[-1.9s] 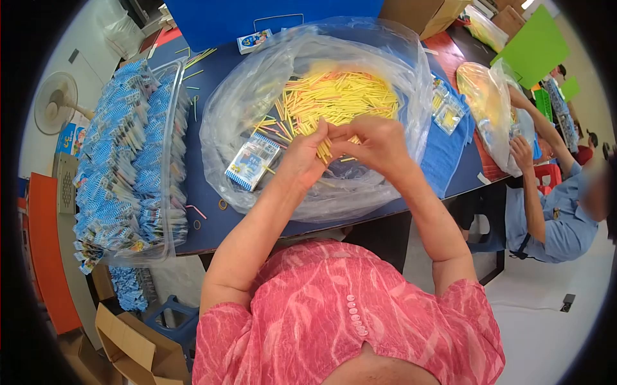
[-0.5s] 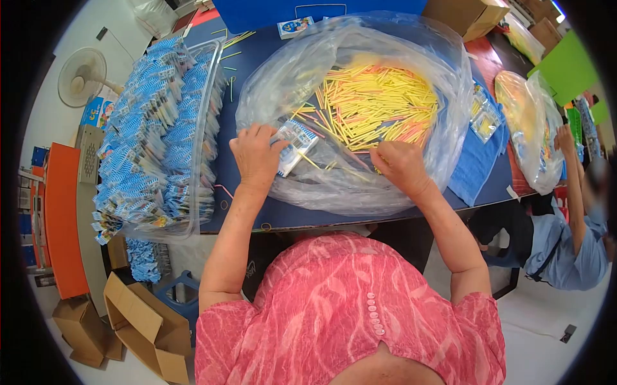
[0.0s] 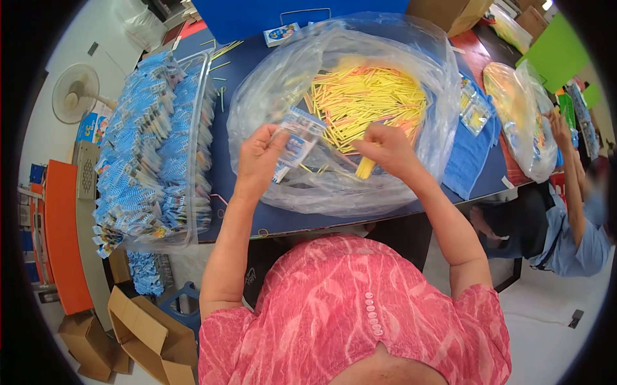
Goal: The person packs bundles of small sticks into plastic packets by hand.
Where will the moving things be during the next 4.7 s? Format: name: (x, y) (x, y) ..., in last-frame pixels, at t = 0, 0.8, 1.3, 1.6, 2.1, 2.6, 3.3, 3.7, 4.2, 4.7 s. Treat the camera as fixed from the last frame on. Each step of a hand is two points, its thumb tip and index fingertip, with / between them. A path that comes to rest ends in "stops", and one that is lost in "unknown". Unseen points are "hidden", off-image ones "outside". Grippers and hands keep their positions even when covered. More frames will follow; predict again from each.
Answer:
blue-edged clear plastic packet: (299, 135) (333, 143) (345, 154) (353, 157) (474, 128) (476, 109) (479, 120) stops
bundle of yellow sticks: (367, 164) (377, 165) (370, 137) (363, 144) (474, 130) (476, 126) stops
left hand: (288, 135)/(290, 136) (325, 143)/(325, 139) (339, 156)/(340, 149) (347, 154)/(348, 149) (372, 148)/(374, 143) (348, 150)/(348, 144) unknown
right hand: (359, 139)/(373, 145) (364, 148)/(377, 150) (361, 108)/(372, 119) (357, 122)/(369, 122) (486, 127)/(486, 116) (489, 121)/(501, 113) (496, 162)/(491, 168) (493, 165)/(485, 172) (491, 165)/(482, 173) (487, 163)/(480, 169)

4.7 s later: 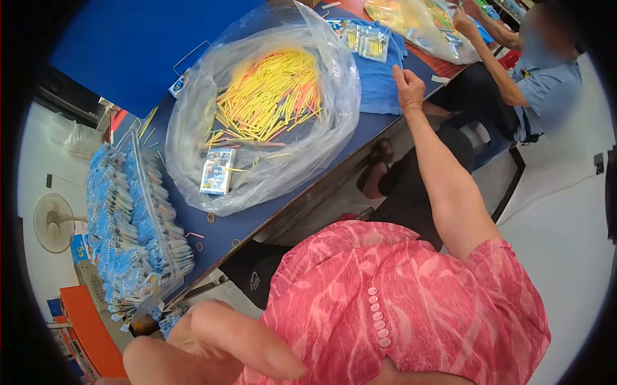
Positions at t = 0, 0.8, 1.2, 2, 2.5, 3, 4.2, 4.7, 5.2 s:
bundle of yellow sticks: hidden hidden hidden (275, 86) (272, 79) (273, 105) (275, 92) (275, 117) hidden
left hand: outside/(126, 384) (57, 181)/(49, 127) (110, 182)/(100, 158) (285, 80)/(288, 87) (281, 69)/(285, 77) (268, 83)/(277, 88) (295, 100)/(292, 92) (217, 170)/(198, 162) (208, 166)/(199, 167)
right hand: (399, 71)/(398, 81) (265, 97)/(261, 93) (264, 107)/(263, 106) (278, 92)/(283, 93) (281, 80)/(290, 82) (280, 105)/(270, 75) (269, 96)/(274, 90) (270, 114)/(281, 112) (275, 114)/(284, 111)

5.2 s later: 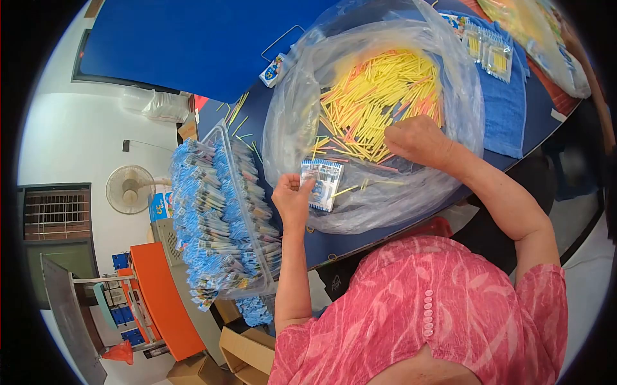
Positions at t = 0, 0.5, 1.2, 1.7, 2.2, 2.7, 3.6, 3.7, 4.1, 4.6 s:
blue-edged clear plastic packet: (321, 183) (315, 174) (370, 166) (368, 160) (363, 149) (385, 157) (396, 162) (394, 159) (417, 139) (495, 64)
bundle of yellow sticks: hidden hidden (400, 167) (402, 166) (409, 148) (408, 133) (401, 143) (396, 146) (446, 107) (496, 68)
left hand: (311, 180)/(301, 179) (299, 175)/(293, 169) (362, 156)/(368, 161) (361, 150)/(368, 151) (357, 154)/(355, 146) (380, 163)/(379, 153) (387, 170)/(390, 166) (385, 161)/(388, 157) (406, 146)/(410, 138) (358, 153)/(358, 145)
right hand: (391, 141)/(402, 140) (389, 143)/(403, 142) (387, 162)/(401, 157) (387, 157)/(400, 153) (394, 133)/(408, 131) (392, 111)/(409, 122) (387, 133)/(403, 129) (384, 149)/(396, 135) (422, 151)/(419, 127) (481, 35)/(484, 21)

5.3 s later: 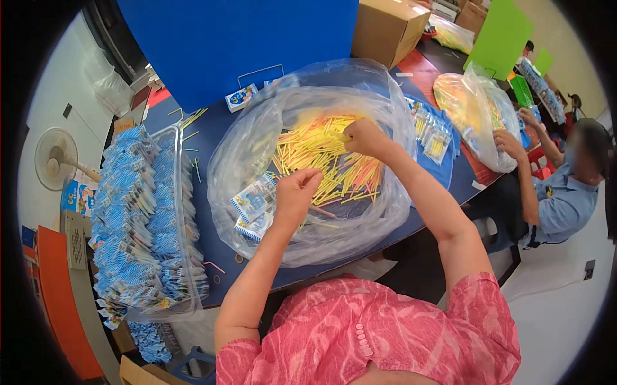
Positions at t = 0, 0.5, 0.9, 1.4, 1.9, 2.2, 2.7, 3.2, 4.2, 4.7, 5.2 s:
blue-edged clear plastic packet: (255, 197) (255, 197) (255, 197) (255, 197) (255, 197) (255, 197) (255, 197) (255, 197) (255, 197) (265, 198) (320, 199)
bundle of yellow sticks: (345, 140) (345, 156) (340, 167) (345, 174) (335, 168) (316, 173) (339, 186) (342, 184) (350, 199) (349, 198) (350, 213)
left hand: (320, 178)/(318, 172) (347, 149)/(354, 149) (324, 150)/(338, 151) (351, 159)/(357, 157) (351, 166)/(350, 172) (329, 167)/(333, 176) (349, 172)/(353, 179) (356, 186)/(360, 191) (352, 208)/(343, 197) (258, 197)/(248, 183) (320, 190)/(325, 194)
right hand: (350, 142)/(354, 141) (351, 174)/(350, 170) (347, 173)/(346, 162) (353, 170)/(353, 140) (356, 173)/(356, 158) (361, 194)/(362, 193) (356, 175)/(359, 178) (349, 176)/(345, 155) (341, 187)/(353, 187) (343, 186)/(355, 189) (336, 199)/(350, 201)

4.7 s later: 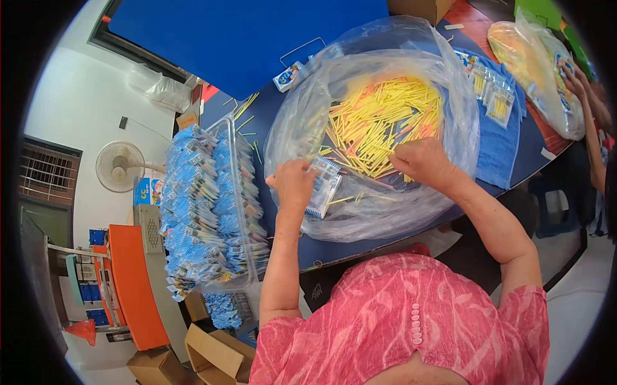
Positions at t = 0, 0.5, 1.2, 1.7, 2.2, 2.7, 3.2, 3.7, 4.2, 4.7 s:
blue-edged clear plastic packet: (320, 174) (368, 173) (383, 170) (400, 168) (504, 100) (498, 109) stops
bundle of yellow sticks: (403, 170) (403, 188) (413, 158) (405, 163) (506, 102) (498, 111) stops
bundle of orange-pink sticks: hidden hidden hidden hidden hidden hidden (401, 130) (406, 127) (366, 134) (381, 142)
left hand: (312, 174)/(301, 161) (367, 165)/(373, 168) (379, 173)/(380, 165) (389, 168)/(393, 167) (353, 161)/(353, 151) (345, 168)/(343, 161) (374, 161)/(371, 154) (415, 140)/(417, 127) (377, 127)/(380, 141) (394, 127)/(406, 134)
right hand: (394, 158)/(408, 160) (383, 174)/(401, 174) (400, 131)/(415, 146) (403, 145)/(412, 140) (509, 91)/(510, 86) (415, 137)/(412, 134) (409, 126)/(414, 124) (403, 134)/(403, 122) (412, 140)/(409, 131) (404, 133)/(408, 138)

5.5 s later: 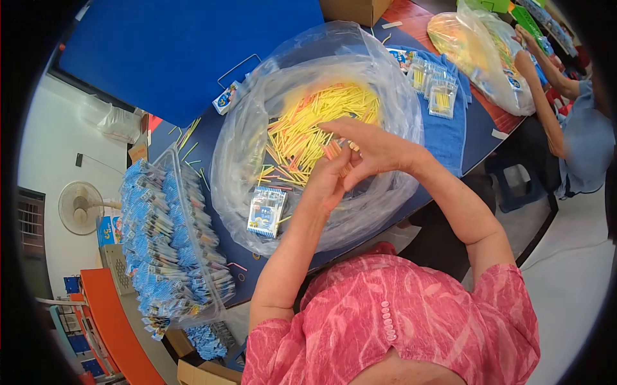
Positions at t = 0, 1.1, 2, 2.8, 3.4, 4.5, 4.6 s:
blue-edged clear plastic packet: (266, 211) (266, 211) (265, 210) (305, 199) (300, 189) (340, 191) (341, 190)
bundle of orange-pink sticks: (334, 152) (336, 193) hidden (347, 211) (345, 183) stops
left hand: (350, 148)/(358, 144) (354, 206)/(354, 191) (255, 216)/(242, 211) (292, 200)/(297, 202) (296, 188)/(298, 184) (336, 200)/(338, 194) (335, 199)/(338, 195)
right hand: (346, 185)/(324, 133) (319, 190)/(337, 183) (328, 183)/(338, 184) (327, 210)/(343, 200) (335, 184)/(351, 178) (326, 157)/(345, 159) (326, 156)/(343, 159)

